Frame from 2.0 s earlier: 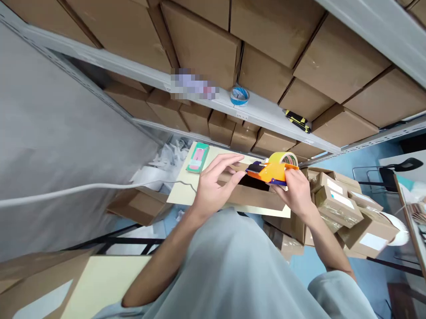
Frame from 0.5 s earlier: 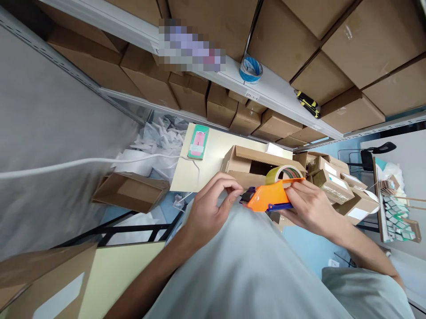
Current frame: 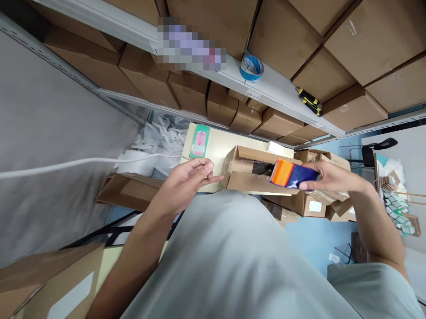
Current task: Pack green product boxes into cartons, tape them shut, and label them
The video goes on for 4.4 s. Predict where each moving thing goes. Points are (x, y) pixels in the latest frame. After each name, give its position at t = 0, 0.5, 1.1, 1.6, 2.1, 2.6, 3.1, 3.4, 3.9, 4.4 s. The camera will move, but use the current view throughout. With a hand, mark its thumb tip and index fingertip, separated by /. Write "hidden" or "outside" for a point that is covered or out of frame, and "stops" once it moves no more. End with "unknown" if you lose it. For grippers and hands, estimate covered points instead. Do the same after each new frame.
orange and blue tape dispenser: (293, 175) (286, 163) (283, 159) (287, 159) (281, 158) (270, 167) (269, 167) (270, 169) (286, 171) (334, 179)
left hand: (215, 165)/(211, 173) (209, 156)/(205, 168) (221, 162)/(216, 168) (222, 159)/(218, 164) (220, 155)/(216, 159) (216, 158)/(212, 163) (230, 166)/(226, 166) (235, 172)/(229, 154) (262, 181)/(250, 151) (263, 178)/(248, 150)
right hand: (300, 191)/(306, 187) (294, 178)/(302, 179) (289, 164)/(298, 172) (293, 170)/(300, 173) (285, 168)/(293, 172) (275, 176)/(280, 178) (272, 177)/(281, 178) (273, 178)/(282, 180) (288, 180)/(292, 182) (337, 187)/(337, 190)

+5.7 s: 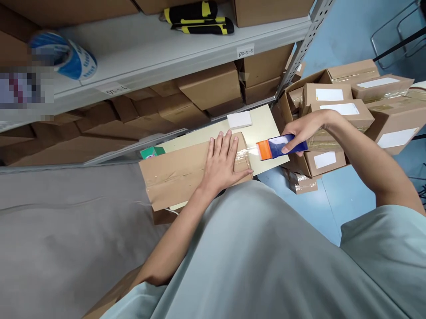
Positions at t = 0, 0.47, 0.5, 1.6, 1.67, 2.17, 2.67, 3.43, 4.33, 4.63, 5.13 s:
orange and blue tape dispenser: (281, 146) (263, 145) (263, 142) (110, 35) (107, 35) (114, 30) stops
long brown cardboard carton: (196, 170) (195, 174) (195, 174) (179, 189) (179, 189) (184, 179) (187, 177) (158, 197) (179, 175) (182, 166) (201, 157)
left hand: (253, 172)/(239, 137) (254, 170)/(239, 137) (254, 170)/(239, 138) (128, 121)/(81, 92) (126, 125)/(74, 95) (175, 175)/(127, 164) (162, 178)/(152, 161) (15, 232)/(105, 183) (116, 197)/(149, 182) (123, 194)/(155, 181) (154, 189)/(180, 187)
right hand: (286, 156)/(296, 150) (265, 152)/(273, 150) (265, 151)/(272, 148) (112, 44)/(120, 24) (108, 41)/(115, 18) (206, 160)/(228, 130) (221, 152)/(244, 127) (244, 160)/(235, 146) (233, 168)/(241, 156) (237, 167)/(241, 165) (251, 160)/(248, 164)

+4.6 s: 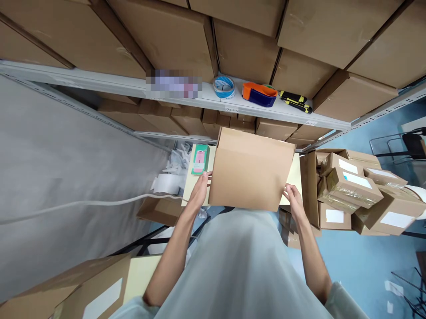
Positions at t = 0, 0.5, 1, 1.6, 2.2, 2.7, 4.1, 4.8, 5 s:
long brown cardboard carton: (251, 170) (254, 170) (250, 194) (235, 209) (207, 262) outside outside outside outside
left hand: (204, 172)/(214, 173) (206, 179)/(219, 186) (222, 182)/(215, 174) (198, 198)/(203, 196) outside/(155, 300) outside outside outside outside
right hand: (288, 186)/(284, 187) (291, 187)/(281, 190) (281, 183)/(287, 191) (286, 197)/(293, 209) (242, 196)/(246, 196) (143, 285)/(162, 269) outside outside outside

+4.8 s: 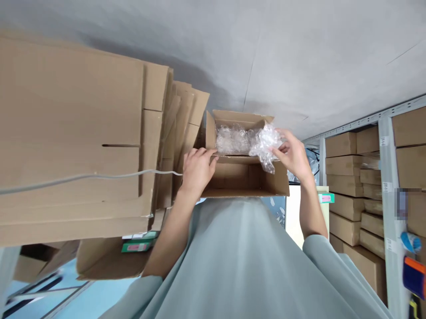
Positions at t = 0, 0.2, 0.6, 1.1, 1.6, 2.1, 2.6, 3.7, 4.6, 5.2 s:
long brown cardboard carton: (243, 177) (241, 178) (242, 178) (239, 177) (239, 177) (243, 177) (241, 176) (242, 178) (241, 180) (254, 207)
crumpled clear bubble wrap: (265, 145) (257, 168) (229, 176) (234, 175) (234, 175) (234, 175) (234, 175) (234, 175) (234, 175) (245, 193)
crumpled clear bubble wrap: hidden hidden hidden hidden (245, 141) (267, 143) (267, 176) (252, 175) (252, 175) (265, 192)
left hand: (216, 157)/(218, 152) (217, 158)/(221, 147) (219, 158)/(223, 154) (219, 159)/(222, 159) (217, 161)/(223, 159) (218, 160)/(223, 159) (219, 159)/(223, 158) (219, 159)/(222, 159) (216, 161)/(221, 159) (241, 184)/(244, 185)
right hand: (270, 147)/(270, 131) (263, 170)/(262, 153) (239, 179)/(231, 163) (234, 147)/(232, 129) (244, 141)/(239, 131) (272, 148)/(272, 132) (268, 176)/(274, 168) (232, 149)/(228, 135) (245, 186)/(249, 172) (264, 233)/(259, 229)

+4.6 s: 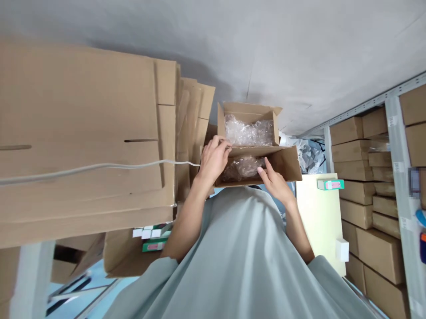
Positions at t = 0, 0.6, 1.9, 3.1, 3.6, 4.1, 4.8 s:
long brown cardboard carton: (255, 166) (264, 189) (346, 249) (362, 249) (363, 254) stops
green product box with pink picture: (330, 184) (330, 184) (330, 184) (330, 184) (347, 188) (398, 264) (381, 263)
crumpled clear bubble wrap: (241, 167) (259, 178) (344, 238) (323, 225) stops
crumpled clear bubble wrap: (260, 165) (275, 179) (330, 250) (324, 246) stops
left hand: (229, 149)/(233, 148) (257, 167)/(259, 169) (375, 235)/(374, 235) (324, 194)/(327, 179) (342, 196)/(340, 188) (390, 249)/(403, 248) (391, 259)/(386, 245)
right hand: (259, 170)/(261, 159) (280, 215)/(275, 212) (351, 274)/(346, 268) (371, 234)/(365, 230) (383, 251)/(378, 244) (416, 294)/(421, 293) (384, 293)/(392, 298)

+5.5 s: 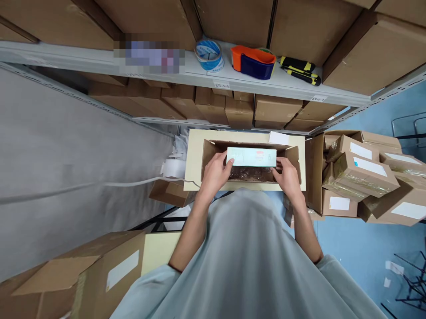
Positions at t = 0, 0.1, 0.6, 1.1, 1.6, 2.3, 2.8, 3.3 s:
long brown cardboard carton: (252, 165) (252, 165) (251, 160) (239, 175) (171, 257) outside outside outside
green product box with pink picture: (252, 157) (249, 159) (248, 159) (237, 169) (185, 226) (127, 309) (129, 298) (129, 298)
crumpled clear bubble wrap: (242, 174) (242, 174) (242, 174) (234, 184) (194, 238) outside outside outside
crumpled clear bubble wrap: (265, 175) (265, 175) (265, 175) (258, 173) (215, 214) outside outside outside
left hand: (231, 160)/(231, 152) (227, 159)/(226, 150) (207, 162)/(198, 151) (187, 192)/(178, 183) (121, 306)/(112, 291) outside outside outside
right hand: (272, 168)/(272, 161) (273, 167)/(273, 160) (296, 166)/(299, 164) (284, 166)/(284, 170) (220, 224)/(229, 218) outside/(110, 306) outside outside

